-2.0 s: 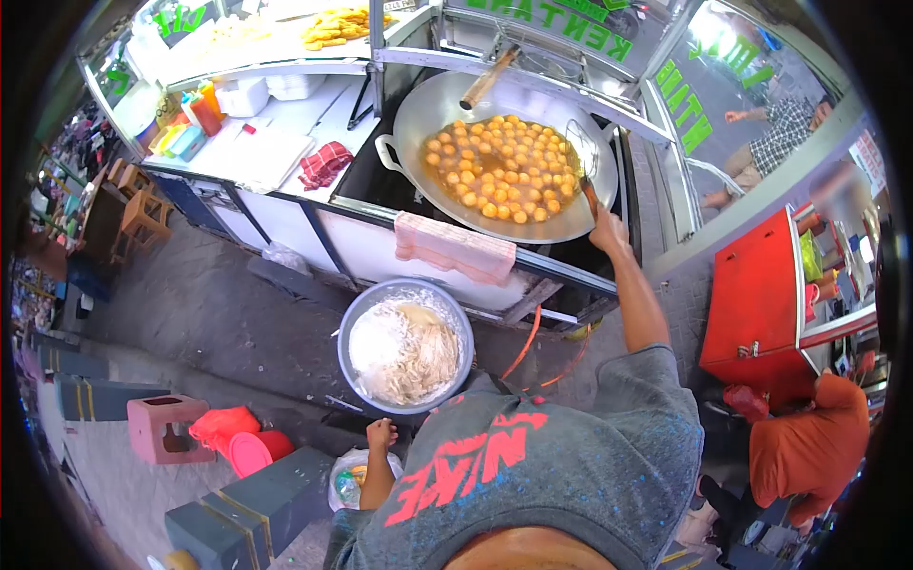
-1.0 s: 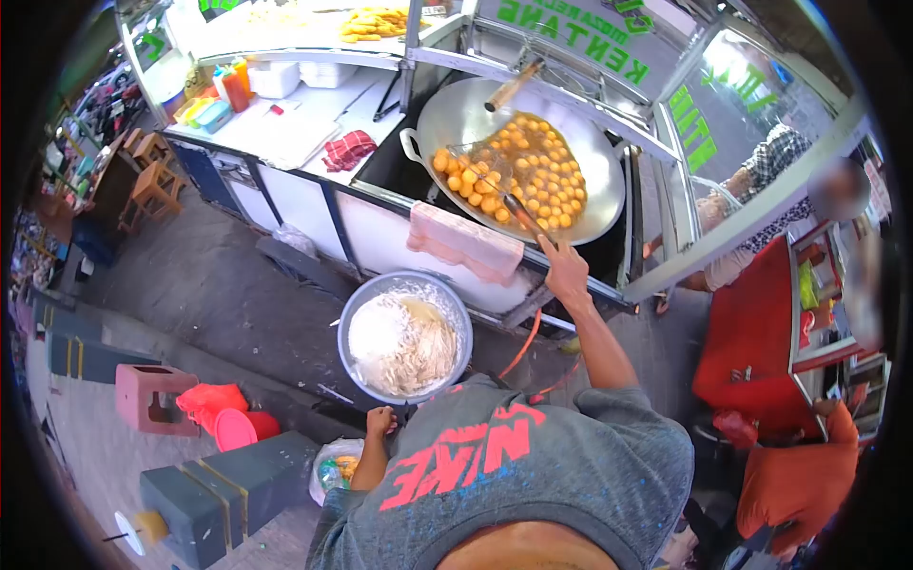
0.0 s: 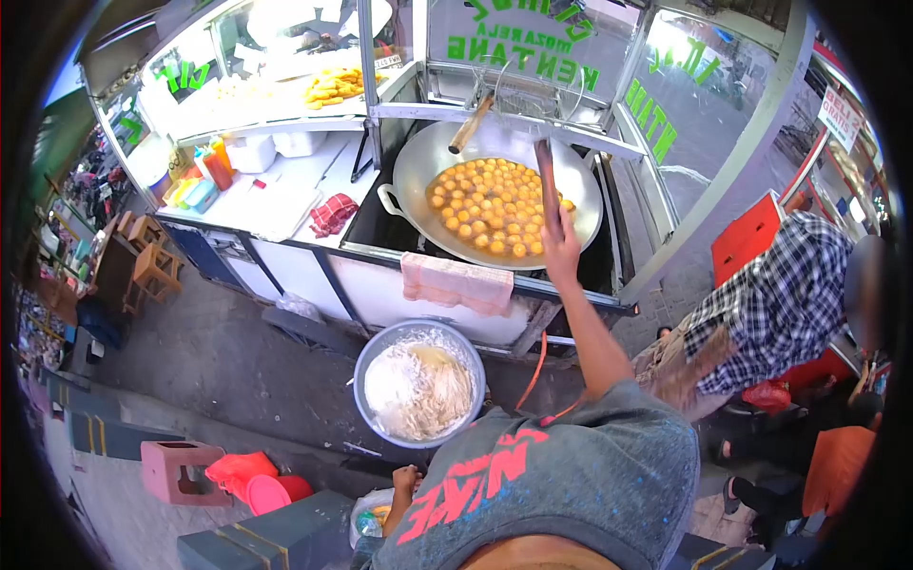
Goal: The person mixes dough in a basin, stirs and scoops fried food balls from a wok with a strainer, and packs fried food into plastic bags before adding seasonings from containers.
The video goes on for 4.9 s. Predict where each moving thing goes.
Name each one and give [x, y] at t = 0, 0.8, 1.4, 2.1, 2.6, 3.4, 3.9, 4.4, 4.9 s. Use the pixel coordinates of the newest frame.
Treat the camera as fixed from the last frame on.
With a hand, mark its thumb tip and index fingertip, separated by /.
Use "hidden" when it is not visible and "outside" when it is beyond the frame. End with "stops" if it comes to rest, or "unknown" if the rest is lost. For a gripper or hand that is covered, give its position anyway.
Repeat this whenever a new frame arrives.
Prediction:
wire strainer with wooden handle: [542, 142] [527, 109] [526, 118] stops
left hand: [415, 463]/[419, 468] [409, 458]/[413, 462] [405, 448]/[408, 461] [414, 454]/[415, 465] [431, 438]/[425, 433] [449, 483]/[446, 485] [437, 469]/[431, 471] [419, 486]/[427, 491] [368, 467]/[369, 470]
right hand: [546, 228]/[564, 206] [543, 138]/[556, 139] [504, 382]/[506, 387] [542, 449]/[546, 449] [553, 412]/[556, 415] [534, 392]/[536, 391] [545, 405]/[549, 406] [518, 399]/[526, 402] [381, 422]/[391, 420]

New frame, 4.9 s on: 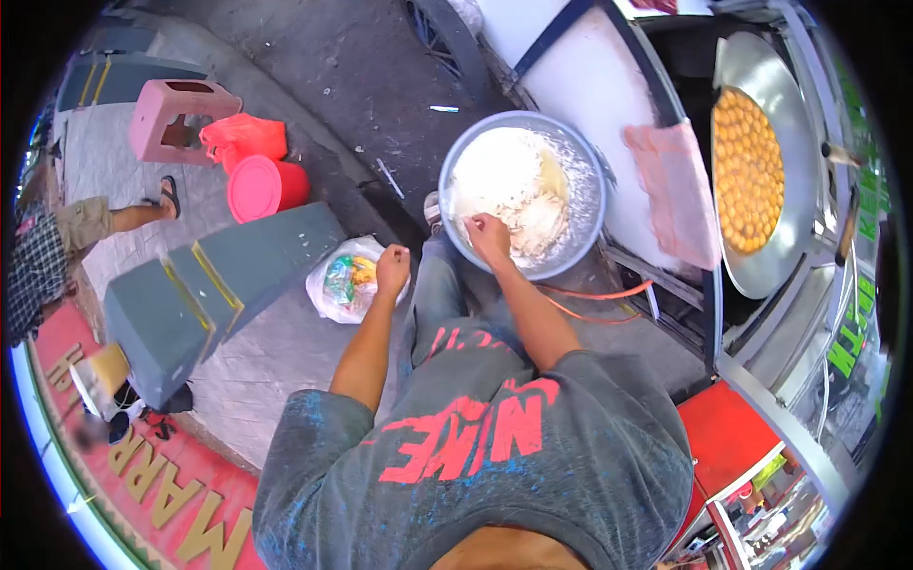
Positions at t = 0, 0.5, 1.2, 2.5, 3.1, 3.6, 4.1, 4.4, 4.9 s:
left hand: [406, 250]/[403, 251] [452, 204]/[440, 196] [499, 241]/[495, 239] [459, 207]/[449, 189] [450, 204]/[439, 184] stops
right hand: [468, 222]/[477, 224] [475, 210]/[474, 210] [500, 248]/[495, 243] [516, 181]/[518, 168] [556, 168]/[558, 167] [507, 155]/[510, 148] [549, 172]/[553, 171] [544, 173]/[547, 173] [553, 177]/[555, 177]

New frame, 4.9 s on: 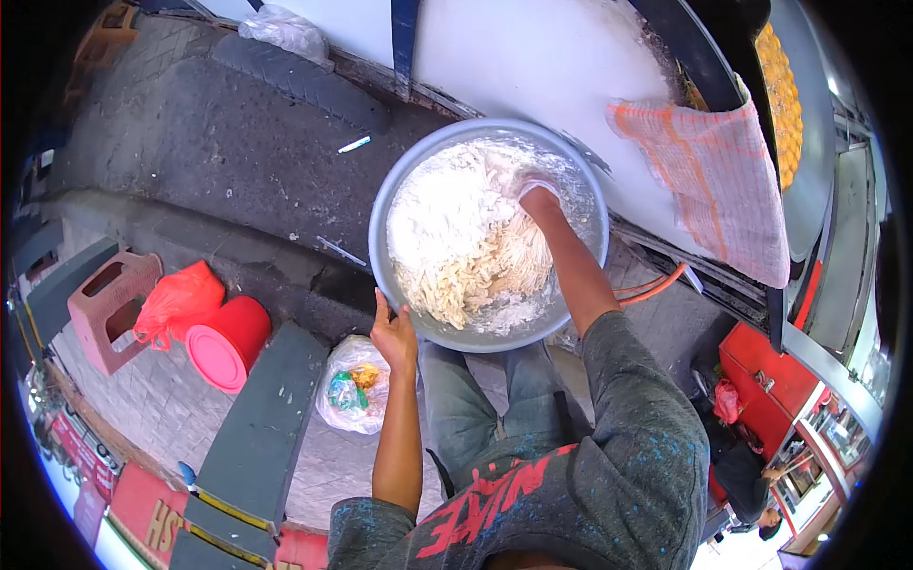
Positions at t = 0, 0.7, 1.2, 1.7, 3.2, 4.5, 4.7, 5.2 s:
left hand: [405, 310]/[378, 290] [405, 311]/[377, 291] [405, 310]/[378, 290] [405, 310]/[378, 290] [405, 312]/[379, 292] [489, 394]/[531, 376] [579, 499]/[578, 437] [407, 413]/[398, 412]
right hand: [518, 183]/[520, 178] [515, 176]/[518, 171] [506, 191]/[510, 185] [517, 189]/[520, 184] [454, 312]/[449, 313] [521, 468]/[512, 438] [566, 345]/[552, 327] unknown

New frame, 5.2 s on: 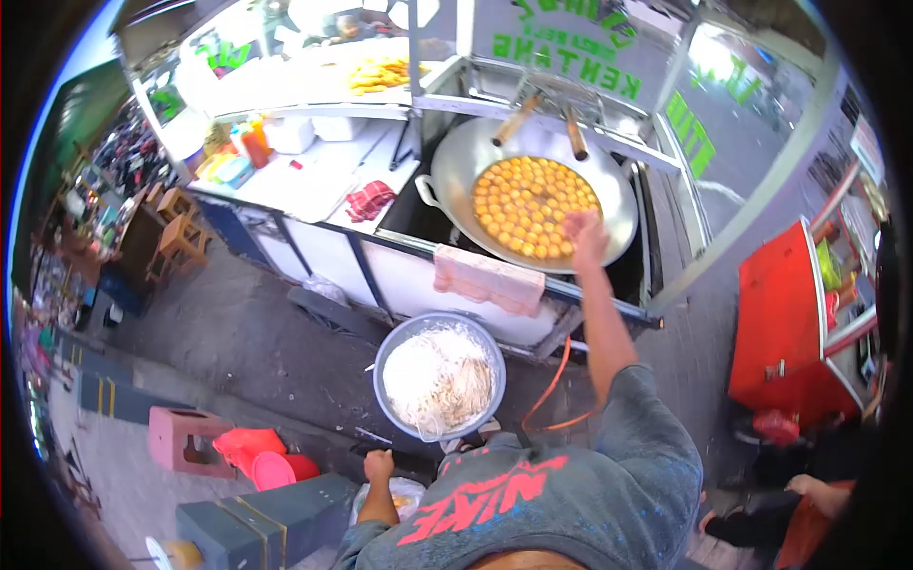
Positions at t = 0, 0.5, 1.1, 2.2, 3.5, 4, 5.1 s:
wire strainer with wooden handle: [569, 117] [567, 104] [587, 193] [507, 191] [534, 201] [498, 211] [516, 196]
left hand: [390, 452]/[387, 457] [388, 461]/[397, 471] [411, 433]/[412, 436] [410, 455]/[412, 458] [411, 466]/[413, 470] [405, 443]/[408, 449] [407, 463]/[409, 466]
right hand: [588, 208]/[577, 212] [573, 113]/[568, 125] [609, 286]/[619, 249] [516, 232]/[516, 226] [526, 235]/[530, 227] [521, 260]/[519, 239] [517, 233]/[519, 230]

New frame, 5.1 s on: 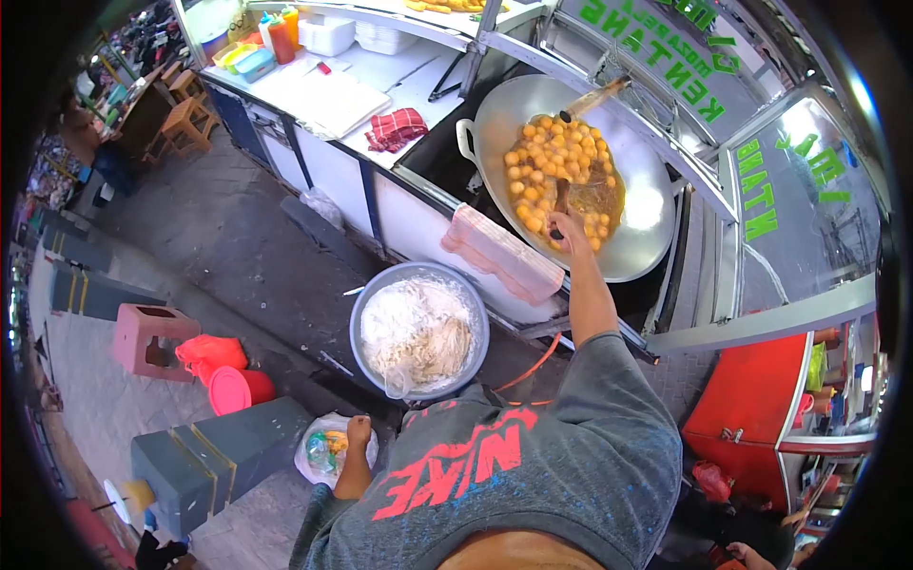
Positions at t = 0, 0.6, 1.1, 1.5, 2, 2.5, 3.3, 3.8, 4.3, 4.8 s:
wire strainer with wooden handle: [564, 180] [549, 219] [647, 226] [562, 175] [547, 191] [639, 231] [552, 168] [576, 242] [633, 220] [546, 167]
left hand: [366, 416]/[367, 418] [371, 399]/[371, 403] [370, 396]/[369, 397] [372, 408]/[371, 411] [369, 399]/[370, 405] [374, 396]/[373, 398] [369, 403]/[371, 408] [372, 393]/[373, 396] [368, 407]/[370, 411] [373, 405]/[374, 409]
right hand: [550, 217]/[552, 214] [572, 296]/[573, 263] [650, 280]/[655, 259] [547, 209]/[549, 208] [553, 262]/[564, 230] [646, 302]/[655, 272] [550, 214]/[550, 206] [598, 328]/[604, 296] [624, 267]/[632, 251] [539, 215]/[542, 210]

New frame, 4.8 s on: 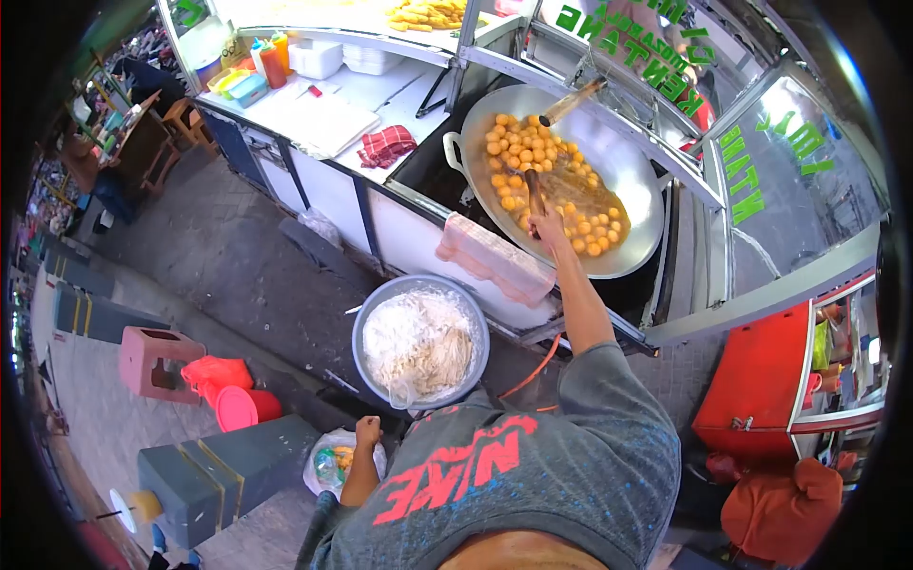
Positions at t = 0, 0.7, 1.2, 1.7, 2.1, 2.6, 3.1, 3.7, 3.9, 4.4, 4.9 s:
wire strainer with wooden handle: [531, 171] [598, 231] [569, 243] [632, 214] [604, 200] [541, 186] [607, 244] [586, 192] [556, 178] [559, 231] [626, 228]
left hand: [378, 416]/[379, 419] [384, 410]/[384, 412] [382, 412]/[382, 415] [379, 405]/[380, 409] [375, 425]/[377, 428] [376, 406]/[377, 409] [377, 390]/[378, 394] [370, 417]/[373, 426] [375, 415]/[380, 423] [385, 395]/[386, 398] [377, 400]/[377, 404]
right hand: [528, 218]/[530, 213] [600, 311]/[610, 282] [578, 297]/[583, 277] [657, 277]/[660, 252] [592, 241]/[600, 223] [542, 243]/[549, 219] [615, 326]/[623, 293] [565, 229]/[570, 224] [543, 215]/[546, 211] [575, 310]/[575, 277] [617, 271]/[627, 252]

